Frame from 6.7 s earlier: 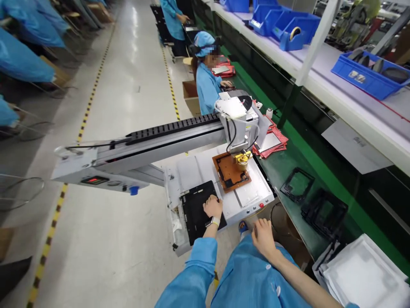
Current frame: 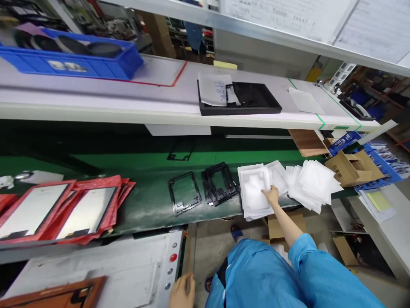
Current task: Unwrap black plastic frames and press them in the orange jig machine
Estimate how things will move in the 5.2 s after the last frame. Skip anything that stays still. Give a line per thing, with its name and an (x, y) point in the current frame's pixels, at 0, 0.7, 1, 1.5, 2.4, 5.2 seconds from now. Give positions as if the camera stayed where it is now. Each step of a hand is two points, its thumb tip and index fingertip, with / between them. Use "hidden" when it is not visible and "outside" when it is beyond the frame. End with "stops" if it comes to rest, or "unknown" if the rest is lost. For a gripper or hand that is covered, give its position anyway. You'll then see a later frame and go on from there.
bunch of white foam sleeves: (255, 190) (257, 191) (249, 184) (205, 198) (191, 226) (321, 179)
left hand: (192, 279)/(194, 277) (242, 190)/(241, 189) (237, 192)/(234, 190) (205, 193)/(198, 180) (161, 229)/(192, 210) unknown
right hand: (264, 189)/(271, 185) (266, 184)/(265, 182) (265, 179)/(261, 177) (220, 193)/(217, 189) (183, 221)/(180, 225) (330, 180)/(337, 182)

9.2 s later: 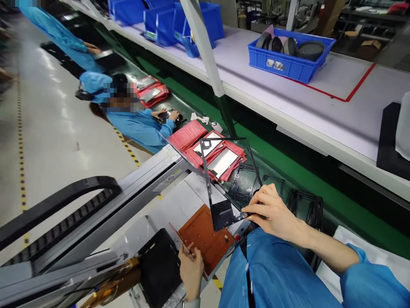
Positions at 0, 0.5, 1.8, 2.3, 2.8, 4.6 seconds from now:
black plastic frame: (231, 182) (279, 176) (270, 163) stops
black plastic frame: (245, 183) (245, 183) (240, 187) (207, 233) hidden (205, 237)
orange jig lid: (186, 248) (183, 248) (182, 245) (185, 246) (191, 244) (205, 237)
left hand: (195, 247)/(182, 245) (196, 246)/(183, 247) (193, 254)/(187, 250) (193, 266)/(187, 256) (216, 256)/(214, 242) unknown
right hand: (245, 215)/(241, 213) (275, 182)/(277, 181) (236, 207)/(237, 204) (222, 247)/(220, 250) unknown

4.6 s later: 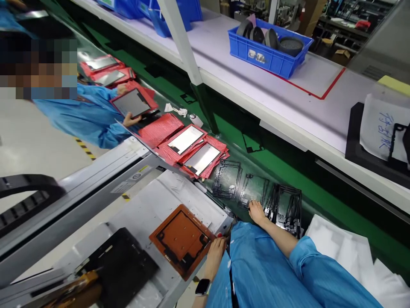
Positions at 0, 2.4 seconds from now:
stack of black plastic frames: (254, 192) (241, 197)
right hand: (246, 210)/(248, 206) (241, 217)/(240, 211)

